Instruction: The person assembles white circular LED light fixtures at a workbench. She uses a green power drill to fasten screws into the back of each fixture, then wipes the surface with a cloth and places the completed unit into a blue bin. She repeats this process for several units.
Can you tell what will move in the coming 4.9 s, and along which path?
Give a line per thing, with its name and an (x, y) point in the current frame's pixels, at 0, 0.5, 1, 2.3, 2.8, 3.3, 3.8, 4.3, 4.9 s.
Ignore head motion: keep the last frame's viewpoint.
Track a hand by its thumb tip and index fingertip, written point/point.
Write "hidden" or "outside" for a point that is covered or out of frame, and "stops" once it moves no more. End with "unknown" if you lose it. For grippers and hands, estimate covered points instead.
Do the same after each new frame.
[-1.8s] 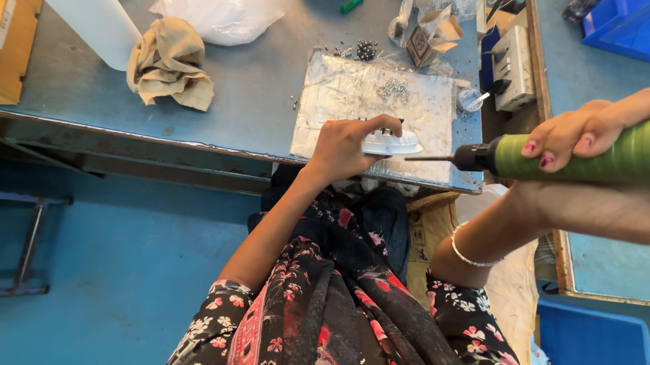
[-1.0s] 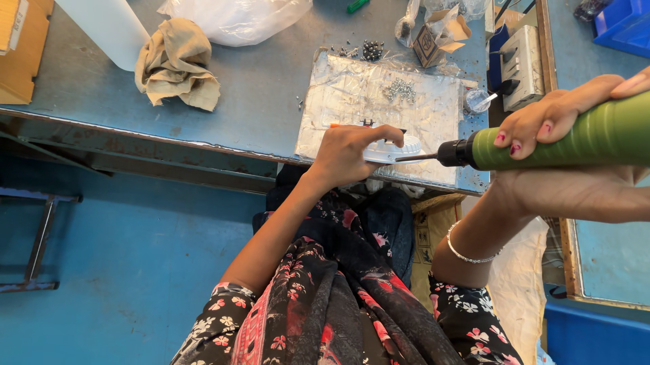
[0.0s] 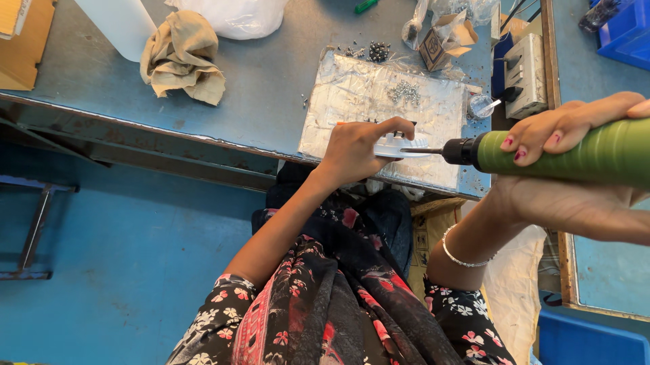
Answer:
green power screwdriver: (557, 152) (557, 161) (569, 106) (593, 46) stops
white round LED fixture with cover: (396, 145) (398, 139) (391, 138) (627, 241) stops
white round fixture with exposed LEDs: hidden hidden hidden outside outside (378, 146) stops
beige cloth: (183, 58) (183, 58) (183, 58) (183, 58) (183, 58) (183, 58) (172, 46) (372, 143) (356, 157)
left hand: (398, 152)/(408, 133) (408, 149)/(408, 123) (391, 156)/(401, 122) outside outside (335, 165)/(344, 150) (180, 70)/(183, 47) (343, 174)/(347, 141) (337, 122)/(338, 114)
right hand: outside/(615, 118) outside/(588, 125) outside/(608, 70) (633, 261)/(615, 255) unknown

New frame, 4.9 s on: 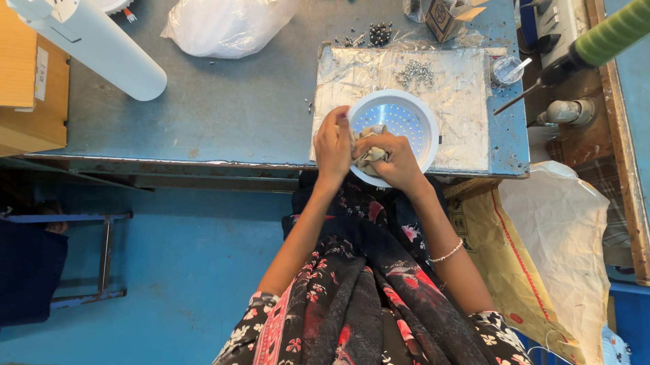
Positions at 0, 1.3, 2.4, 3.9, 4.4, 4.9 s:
beige cloth: (373, 150) (411, 165) (238, 117) stops
left hand: (346, 118)/(346, 109) (361, 111)/(358, 100) outside unknown
right hand: (368, 157)/(358, 151) (422, 173)/(422, 152) (449, 119)/(441, 115) (421, 127)/(415, 125) (420, 126)/(414, 125) (428, 125)/(425, 119)

